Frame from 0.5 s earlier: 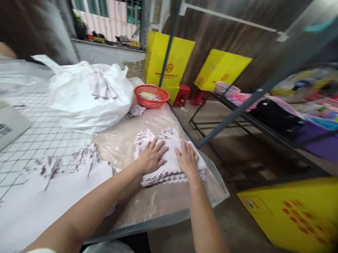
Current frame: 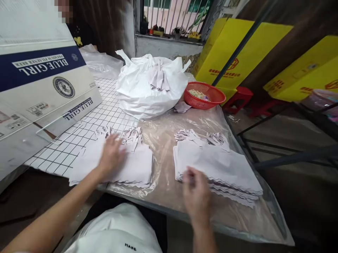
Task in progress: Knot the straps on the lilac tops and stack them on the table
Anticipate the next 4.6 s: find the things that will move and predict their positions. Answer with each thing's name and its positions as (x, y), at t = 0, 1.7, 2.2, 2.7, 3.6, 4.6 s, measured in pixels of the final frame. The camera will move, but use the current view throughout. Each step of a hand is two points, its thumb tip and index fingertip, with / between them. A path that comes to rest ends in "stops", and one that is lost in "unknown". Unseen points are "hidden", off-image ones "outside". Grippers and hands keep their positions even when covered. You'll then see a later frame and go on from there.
lilac strappy top: (114, 162) (113, 166) (168, 116) (212, 130) (210, 164) (212, 164)
left hand: (127, 149)/(127, 141) (78, 165)/(78, 169) (141, 91)/(142, 93) (192, 115)/(195, 112) (188, 175)/(181, 166) (171, 165)/(174, 155)
right hand: (187, 171)/(188, 167) (147, 177)/(155, 186) (216, 110)/(218, 114) (251, 122)/(244, 123) (255, 178)/(259, 176) (234, 162)/(239, 157)

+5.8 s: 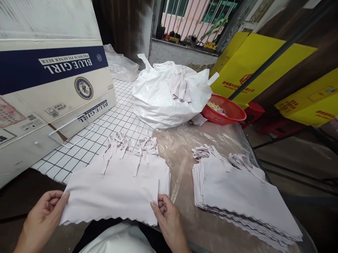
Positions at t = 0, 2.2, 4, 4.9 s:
lilac strappy top: (115, 191) (252, 171) (236, 185) (236, 185)
right hand: (152, 201)/(154, 206) (300, 174)/(307, 185) (257, 185)/(270, 174) (152, 183)/(155, 166)

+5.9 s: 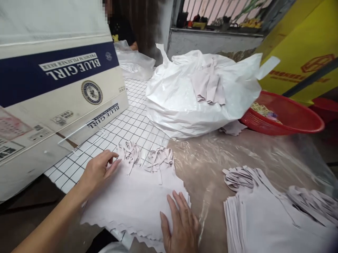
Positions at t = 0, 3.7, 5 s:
lilac strappy top: (135, 197) (291, 188) outside
left hand: (120, 160)/(119, 160) (281, 165)/(279, 163) outside/(333, 250)
right hand: (164, 211)/(167, 194) outside outside

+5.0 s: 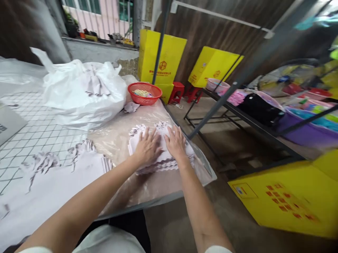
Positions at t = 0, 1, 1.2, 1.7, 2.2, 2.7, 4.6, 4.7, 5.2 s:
lilac strappy top: (53, 193) (53, 193) (53, 193) (56, 186) (47, 192) (54, 189) (149, 117) (152, 117) (159, 141)
left hand: (159, 148)/(157, 135) (29, 211)/(29, 192) outside outside outside outside (132, 111)/(130, 112) (134, 110)/(132, 110) (142, 151)/(139, 147)
right hand: (166, 136)/(168, 127) (94, 190)/(86, 175) (98, 188)/(94, 173) (101, 175)/(109, 171) (98, 176)/(105, 172) (94, 175)/(106, 173) (167, 105)/(167, 106) (170, 105)/(170, 106) (182, 132)/(186, 137)

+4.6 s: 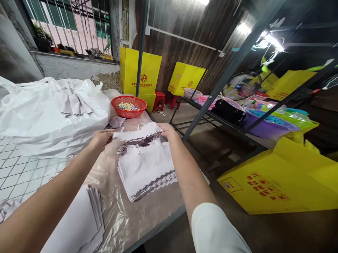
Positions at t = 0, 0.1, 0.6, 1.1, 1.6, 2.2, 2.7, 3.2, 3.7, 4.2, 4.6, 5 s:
lilac strappy top: (137, 132) (140, 132) (151, 157) (150, 162) stops
lilac strappy top: (69, 225) (69, 225) (69, 225) (69, 225) (69, 225) (69, 225) (69, 225) (69, 225) (69, 225) (69, 225) outside outside
left hand: (118, 129)/(116, 130) (121, 128)/(119, 128) (135, 175)/(130, 169) (127, 181)/(124, 171) (150, 162)/(149, 151) (150, 163)/(149, 152) (151, 164)/(151, 152) (118, 166)/(116, 153) (49, 231)/(56, 209) (52, 227)/(58, 206) outside outside
right hand: (154, 117)/(153, 119) (156, 117)/(156, 118) (171, 144)/(176, 148) (178, 154)/(179, 155) (159, 148)/(161, 142) (175, 149)/(178, 152) (175, 151)/(179, 154) unknown

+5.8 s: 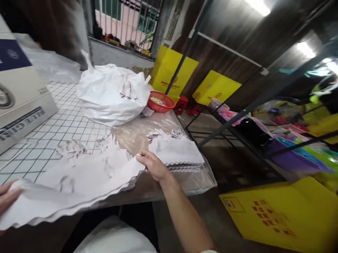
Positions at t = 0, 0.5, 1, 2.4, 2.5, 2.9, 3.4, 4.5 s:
lilac strappy top: (82, 188) (158, 107) (175, 128) (178, 153) stops
lilac strappy top: hidden (140, 162) (140, 162) (140, 162) (140, 162) (140, 162) (140, 162) (86, 182)
right hand: (134, 157)/(139, 159) (183, 110)/(183, 110) (196, 125)/(195, 126) (199, 149)/(199, 145) (190, 147)/(192, 141) (185, 146)/(187, 140) (131, 175)/(132, 172) (132, 178)/(140, 183)

